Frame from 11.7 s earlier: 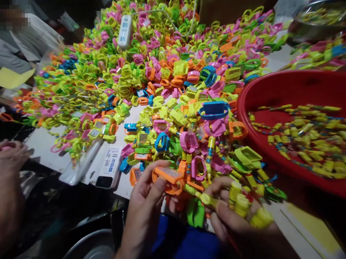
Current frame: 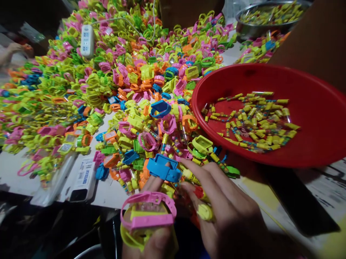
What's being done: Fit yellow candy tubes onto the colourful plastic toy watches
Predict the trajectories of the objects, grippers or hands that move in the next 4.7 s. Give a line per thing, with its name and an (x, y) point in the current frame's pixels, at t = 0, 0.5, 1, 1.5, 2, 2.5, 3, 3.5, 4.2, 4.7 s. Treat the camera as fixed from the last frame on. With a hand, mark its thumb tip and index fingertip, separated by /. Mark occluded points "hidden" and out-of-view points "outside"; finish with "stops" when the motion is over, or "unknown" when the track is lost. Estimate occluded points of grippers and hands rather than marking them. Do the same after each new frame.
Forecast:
blue toy watch: (164, 169) (164, 172) (164, 151) (133, 120) stops
pink toy watch: hidden (154, 220) (125, 186) (115, 176) (143, 166) (155, 190) (174, 214) (174, 199) (167, 201) (165, 196)
bunch of yellow-green toy watches: hidden (144, 243) (128, 226) (113, 216) (123, 210) (138, 212) (133, 204) (136, 209) (132, 208) (136, 210)
handful of yellow candy tubes: (204, 209) (193, 209) (188, 175) (156, 157) (173, 184) (207, 200) (220, 225) (214, 201) (201, 195) (189, 198)
yellow candy tube: (189, 176) (184, 174) (182, 159) (140, 138) stops
right hand: (196, 186)/(182, 160) (183, 179)/(176, 158) (169, 161)/(165, 151) (132, 150)/(136, 132) (148, 175)/(145, 185) (182, 189)/(165, 172) (179, 221)/(176, 224) (181, 201)/(181, 198) (167, 197)/(178, 214) (165, 202)/(166, 204)

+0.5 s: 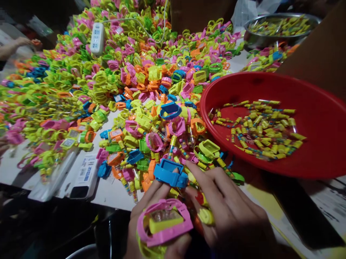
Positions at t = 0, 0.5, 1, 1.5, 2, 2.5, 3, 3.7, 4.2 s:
blue toy watch: (171, 174) (171, 153) (142, 119) stops
pink toy watch: (164, 223) (134, 186) (122, 175) (153, 167) (164, 192) (188, 218) (183, 202) (176, 204) (173, 199)
bunch of yellow-green toy watches: (154, 246) (138, 228) (119, 216) (131, 211) (146, 214) (143, 205) (145, 211) (140, 209) (144, 211)
handful of yellow candy tubes: (205, 214) (199, 179) (168, 159) (185, 187) (219, 206) (241, 233) (226, 208) (212, 200) (199, 203)
yellow candy tube: (191, 178) (190, 162) (148, 138) stops
left hand: (186, 234)/(171, 184) (142, 186)/(154, 176) (125, 173)/(146, 183) (133, 179)/(159, 186) (165, 204)/(164, 177) (159, 209)/(176, 185) (174, 197)/(168, 211) (160, 209)/(161, 213) (160, 210)/(160, 212)
right hand: (193, 182)/(186, 161) (179, 164)/(174, 153) (143, 150)/(146, 132) (159, 177)/(155, 186) (191, 193)/(175, 175) (198, 227)/(191, 229) (191, 206)/(190, 202) (177, 200)/(186, 218) (174, 205)/(173, 207)

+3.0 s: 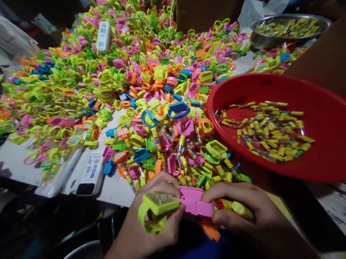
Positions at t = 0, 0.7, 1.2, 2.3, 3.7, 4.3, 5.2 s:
pink toy watch: (195, 202) (186, 203) (183, 199) (178, 200) (186, 193) (201, 212) (165, 186)
bunch of yellow-green toy watches: (157, 209) (150, 208) (154, 210) (149, 208) (154, 229) (182, 243) (167, 237)
handful of yellow candy tubes: (239, 209) (224, 201) (210, 203) (212, 205) (253, 202) (230, 212) (219, 217)
left hand: (185, 197)/(180, 211) (170, 208)/(172, 212) (170, 209)/(171, 212) (166, 207)/(166, 211) (171, 204)/(182, 205) (183, 221)/(197, 217) (162, 221)/(177, 202)
right hand: (203, 206)/(200, 202) (189, 200)/(196, 218) (185, 205)/(182, 207) (184, 199)/(182, 207) (220, 185)/(199, 177) (202, 200)/(194, 201) (185, 205)/(175, 185)

